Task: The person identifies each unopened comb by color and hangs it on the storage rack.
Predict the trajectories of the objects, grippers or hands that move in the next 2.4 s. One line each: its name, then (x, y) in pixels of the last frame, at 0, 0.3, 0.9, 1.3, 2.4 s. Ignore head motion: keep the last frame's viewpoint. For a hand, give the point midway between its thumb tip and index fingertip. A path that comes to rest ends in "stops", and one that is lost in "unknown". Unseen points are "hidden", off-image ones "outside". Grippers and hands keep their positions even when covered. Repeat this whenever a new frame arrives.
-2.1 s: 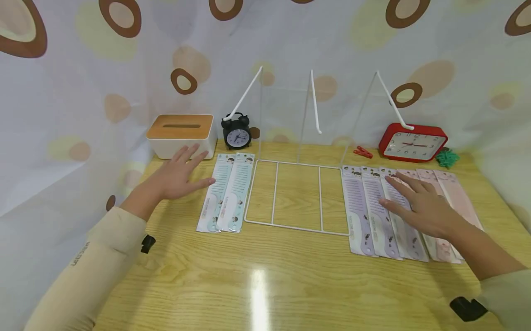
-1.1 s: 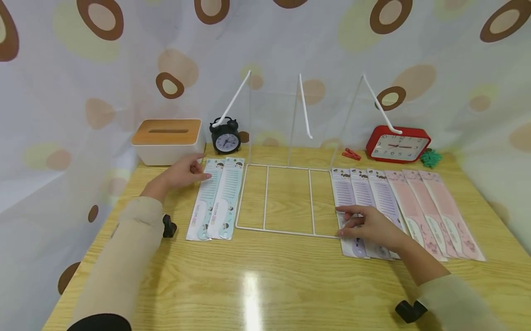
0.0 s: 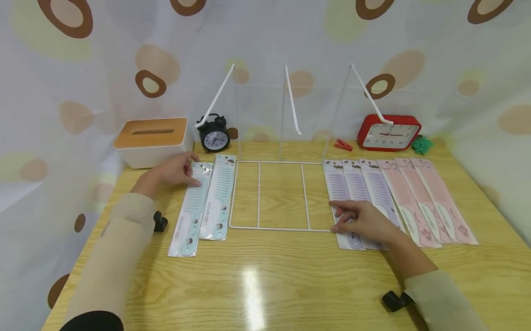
packaged light blue comb: (191, 208) (180, 220) (191, 214) (206, 188) hidden
left hand: (210, 172) (196, 175) (195, 163) (196, 127) unknown

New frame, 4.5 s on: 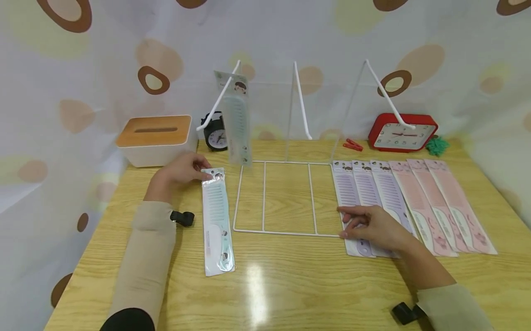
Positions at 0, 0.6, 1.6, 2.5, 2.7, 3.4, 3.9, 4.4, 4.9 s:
packaged light blue comb: (217, 219) (212, 204) (211, 185) (232, 143) (229, 140) stops
left hand: (220, 173) (211, 163) (206, 126) (226, 98) (223, 100) (240, 208) (246, 216) stops
right hand: (342, 219) (342, 220) (342, 220) (342, 220) (343, 220) (348, 182) (348, 173) (346, 173) (350, 160)

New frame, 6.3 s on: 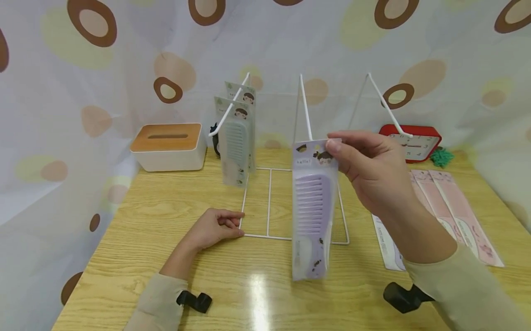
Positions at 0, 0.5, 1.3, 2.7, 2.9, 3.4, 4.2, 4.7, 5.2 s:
packaged purple comb: (313, 209) (297, 166) (294, 130) (284, 134) stops
packaged purple comb: (382, 231) (382, 231) (382, 231) (379, 221) (377, 221) (345, 216) (300, 192) (291, 164) (294, 155)
right hand: (333, 143) (318, 111) (322, 98) (360, 170) (357, 165) (360, 154) (320, 132) (321, 113) (327, 112)

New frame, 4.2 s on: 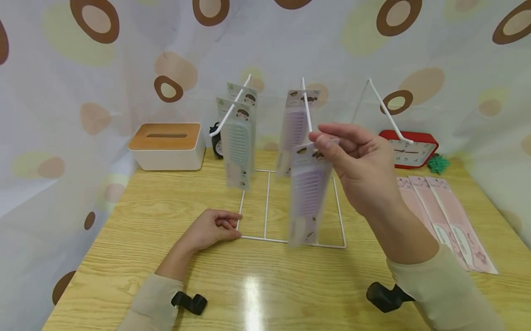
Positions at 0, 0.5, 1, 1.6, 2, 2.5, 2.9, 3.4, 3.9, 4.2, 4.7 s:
packaged purple comb: (308, 194) (297, 166) (298, 157) (293, 154) stops
packaged purple comb: (396, 222) (396, 222) (396, 222) (396, 222) (396, 222) (390, 226) (390, 229) (358, 228) (302, 204) (295, 202) (303, 176)
right hand: (322, 135) (323, 116) (329, 115) (367, 154) (373, 177) (368, 184) (375, 170) (365, 168) (326, 147) stops

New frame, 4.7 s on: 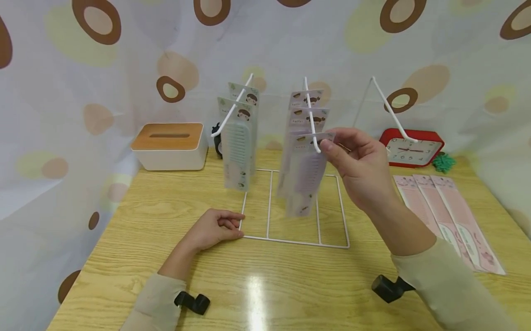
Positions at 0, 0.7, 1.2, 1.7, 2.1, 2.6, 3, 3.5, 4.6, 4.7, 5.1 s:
packaged pink comb: (423, 213) (423, 213) (423, 213) (425, 221) (422, 225) (405, 235) (395, 219) (388, 193) (388, 182) (387, 180) (368, 168)
right hand: (327, 142) (339, 149) (378, 165) (400, 178) (391, 183) (390, 177) (411, 165) (430, 134) (418, 124) (415, 124) (397, 106)

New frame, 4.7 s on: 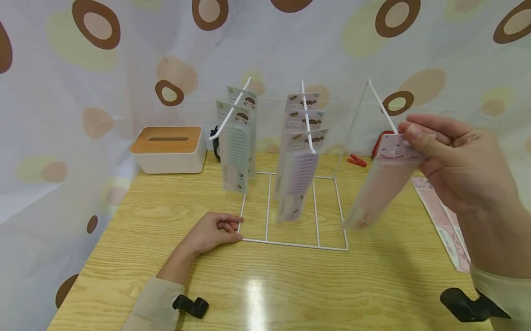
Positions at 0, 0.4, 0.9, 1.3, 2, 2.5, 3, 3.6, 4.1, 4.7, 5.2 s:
packaged pink comb: (382, 182) (364, 171) (351, 132) (357, 138) (353, 132) stops
packaged pink comb: (440, 223) (440, 223) (440, 223) (440, 223) (440, 223) (437, 219) (425, 226) (407, 207) (394, 200) (361, 158) (361, 149)
right hand: (411, 127) (393, 108) (385, 93) (390, 106) (418, 176) (407, 182) (396, 189) (433, 158) (430, 138) (402, 115) (401, 111)

